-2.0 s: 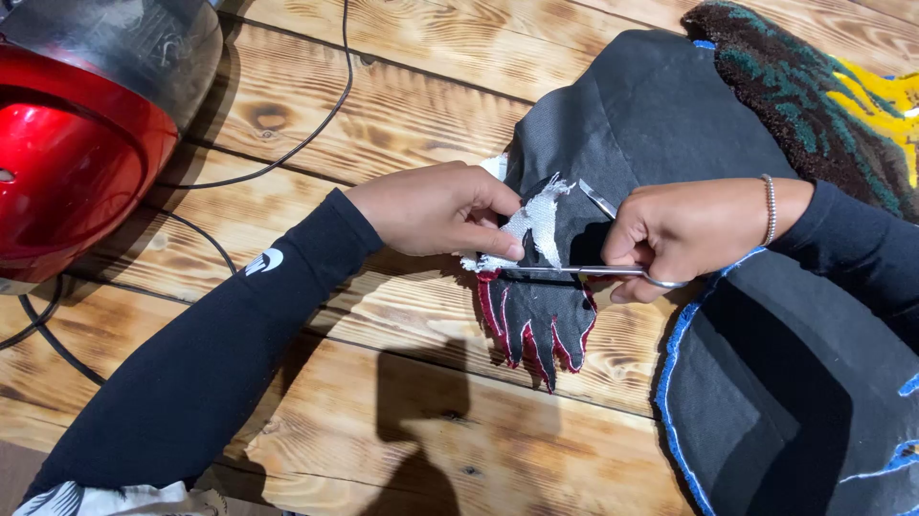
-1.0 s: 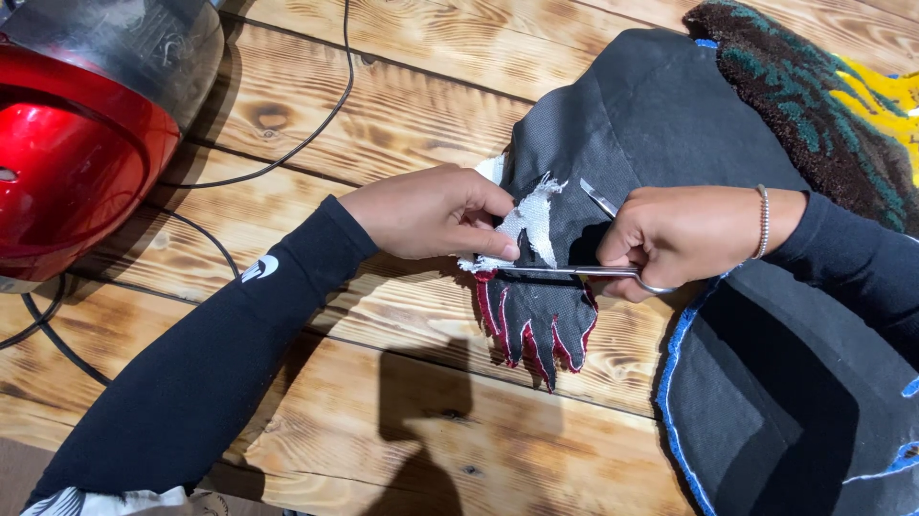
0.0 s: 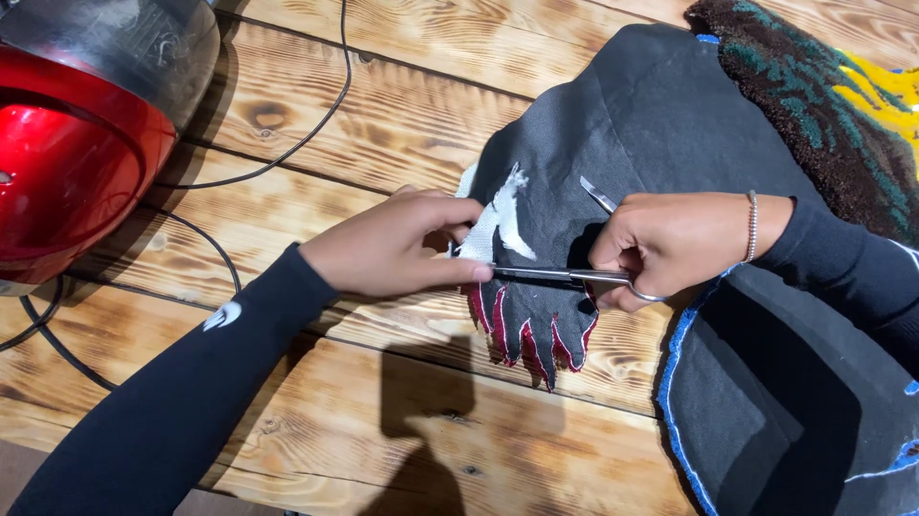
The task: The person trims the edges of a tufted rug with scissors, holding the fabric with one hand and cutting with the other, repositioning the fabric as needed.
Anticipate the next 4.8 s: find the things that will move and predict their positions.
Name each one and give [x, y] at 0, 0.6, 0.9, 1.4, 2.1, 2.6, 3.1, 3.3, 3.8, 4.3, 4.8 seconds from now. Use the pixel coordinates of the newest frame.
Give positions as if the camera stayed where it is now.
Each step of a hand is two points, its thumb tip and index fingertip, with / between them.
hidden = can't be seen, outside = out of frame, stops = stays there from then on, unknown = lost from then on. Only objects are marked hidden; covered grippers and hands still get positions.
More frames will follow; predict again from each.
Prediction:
metal scissors: [574, 274] [572, 272] [576, 268] [580, 267] [584, 262] [583, 266] [583, 259] stops
tufted rug with black backing: [711, 171] [710, 171] [707, 167] [706, 166] [707, 154] [704, 154] [703, 152] [704, 151] [706, 154] stops
left hand: [489, 276]/[485, 247] [482, 257]/[481, 252] [488, 253]/[485, 245] [495, 252]/[491, 242] [511, 252]/[505, 247] [510, 248]/[505, 239] [510, 246]/[507, 234] [509, 246]/[506, 238] [514, 246]/[511, 238] stops
right hand: [616, 311]/[612, 307] [621, 302]/[620, 307] [613, 302]/[639, 278] [615, 301]/[646, 276] [627, 296]/[630, 286] [631, 299]/[645, 285] [625, 297]/[637, 280] [620, 293]/[634, 279] [624, 299]/[638, 283] [637, 288]/[632, 288] [625, 295]/[640, 285]

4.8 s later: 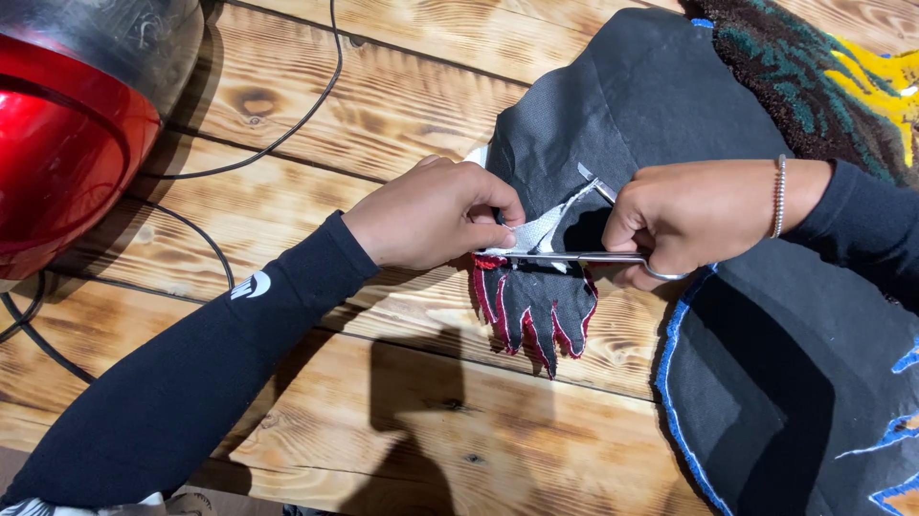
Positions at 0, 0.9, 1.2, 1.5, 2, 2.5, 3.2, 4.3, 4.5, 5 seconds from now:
right hand: [622, 291]/[637, 281] [634, 295]/[651, 278] [623, 297]/[649, 276] [626, 304]/[665, 276] [625, 300]/[655, 279] [622, 308]/[668, 273] [632, 299]/[661, 281] [631, 314]/[682, 274] [623, 315]/[675, 276] [623, 308]/[669, 285]

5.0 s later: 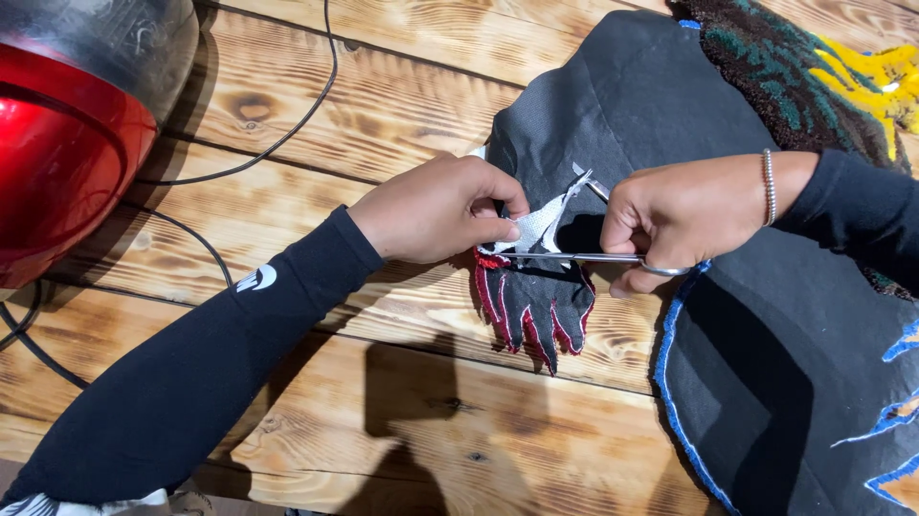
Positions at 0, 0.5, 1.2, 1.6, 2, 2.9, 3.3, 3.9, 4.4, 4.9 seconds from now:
metal scissors: [587, 257] [575, 272] [559, 297] [561, 306] [570, 306] stops
tufted rug with black backing: [702, 146] [703, 159] [713, 180] [704, 177] [705, 179] [717, 178] [718, 180] [718, 183] stops
left hand: [518, 235]/[518, 225] [480, 242]/[498, 218] [472, 252]/[474, 235] [475, 256]/[482, 232] [480, 258]/[488, 232] [483, 262]/[492, 238] [487, 263]/[496, 239] stops
right hand: [618, 301]/[664, 277] [595, 322]/[644, 296] [573, 346]/[628, 332] [567, 364]/[624, 357] [575, 363]/[636, 351] [588, 359]/[652, 342] [584, 363]/[646, 348] [591, 354]/[651, 340] [585, 366]/[652, 343] [584, 362]/[652, 341]

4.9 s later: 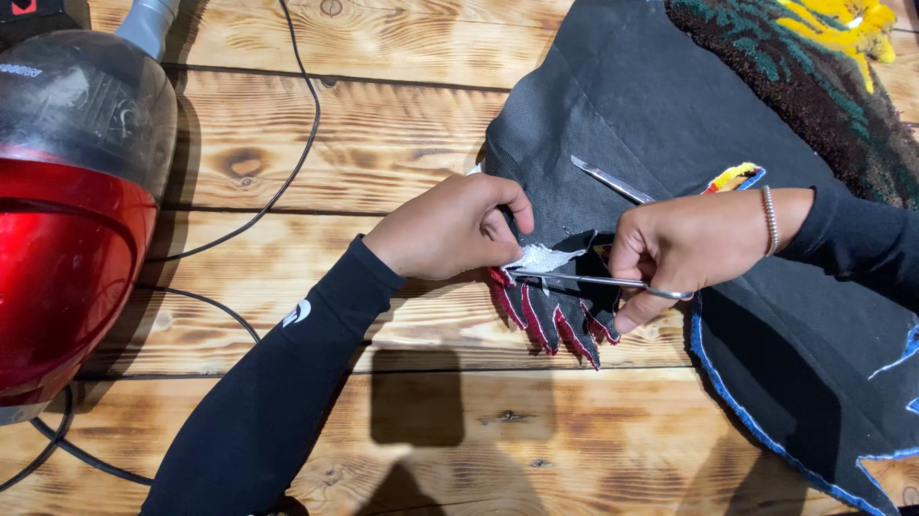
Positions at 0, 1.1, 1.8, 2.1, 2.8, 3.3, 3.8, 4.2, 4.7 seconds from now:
metal scissors: [600, 281] [594, 286] [593, 297] [591, 304] [582, 320] stops
tufted rug with black backing: [714, 148] [716, 147] [718, 151] [722, 154] [726, 157] [730, 159] stops
right hand: [620, 333]/[679, 302] [608, 339]/[659, 321] [590, 358]/[648, 351] [585, 362]/[640, 357] [574, 372]/[645, 356] [571, 385]/[644, 365] [565, 379]/[636, 369] [570, 380]/[631, 372] [564, 387]/[645, 367]

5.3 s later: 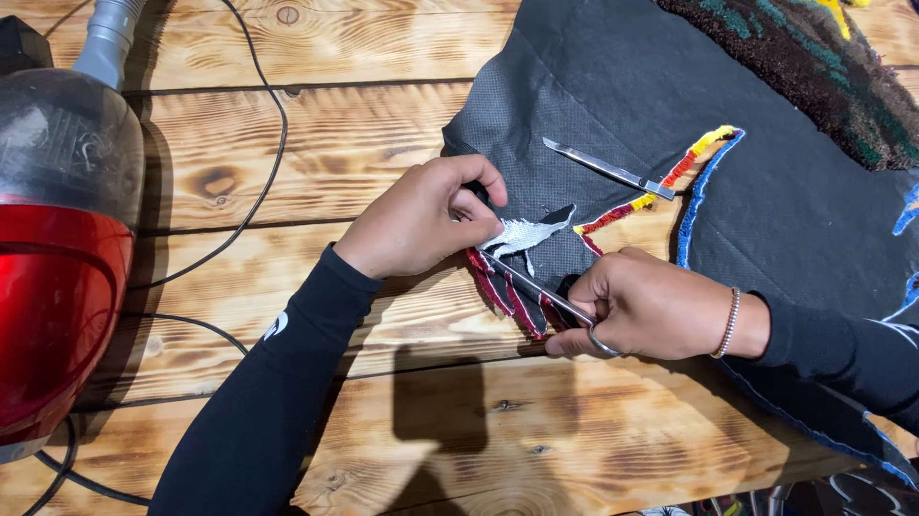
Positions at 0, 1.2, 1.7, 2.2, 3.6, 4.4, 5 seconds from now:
metal scissors: [554, 300] [556, 300] [557, 303] [554, 300] [562, 305] [583, 308] [676, 324]
tufted rug with black backing: [689, 122] [687, 119] [688, 120] [688, 121] [702, 121] [704, 115] [679, 159]
left hand: [497, 230]/[493, 209] [499, 221]/[493, 201] [500, 217]/[491, 198] [498, 215]/[490, 195] [503, 218]/[494, 197] [497, 231]/[495, 208] [432, 287]/[437, 270]
right hand: [552, 352]/[607, 340] [549, 356]/[628, 337] [544, 356]/[626, 342] [543, 355]/[624, 346] [553, 362]/[627, 346] [590, 367]/[649, 351] [665, 365]/[722, 321]

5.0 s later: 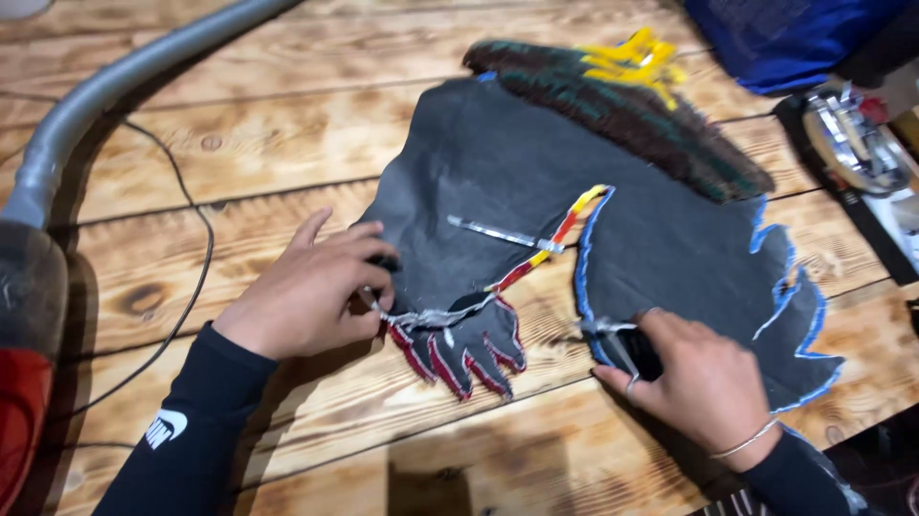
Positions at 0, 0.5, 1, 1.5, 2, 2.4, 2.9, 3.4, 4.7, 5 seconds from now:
metal scissors: [603, 328] [622, 341] [664, 243] [636, 289] [596, 316] [589, 325] [582, 320] [584, 324] stops
tufted rug with black backing: [574, 186] [584, 206] [583, 137] [574, 107] [565, 97] [556, 100] stops
left hand: [376, 321]/[380, 305] [400, 379]/[396, 371] [484, 326]/[481, 301] [486, 308]/[490, 289] [492, 298]/[489, 290] [491, 296]/[484, 296] [496, 296]/[484, 293] [500, 295]/[490, 293] stops
right hand: [599, 367]/[640, 320] [637, 377]/[649, 323] [678, 280]/[681, 221] [626, 358]/[645, 324] [617, 382]/[649, 354] [613, 381]/[660, 365] [599, 372]/[656, 351] [604, 384]/[659, 372] [597, 394]/[629, 380] [590, 392]/[620, 371]

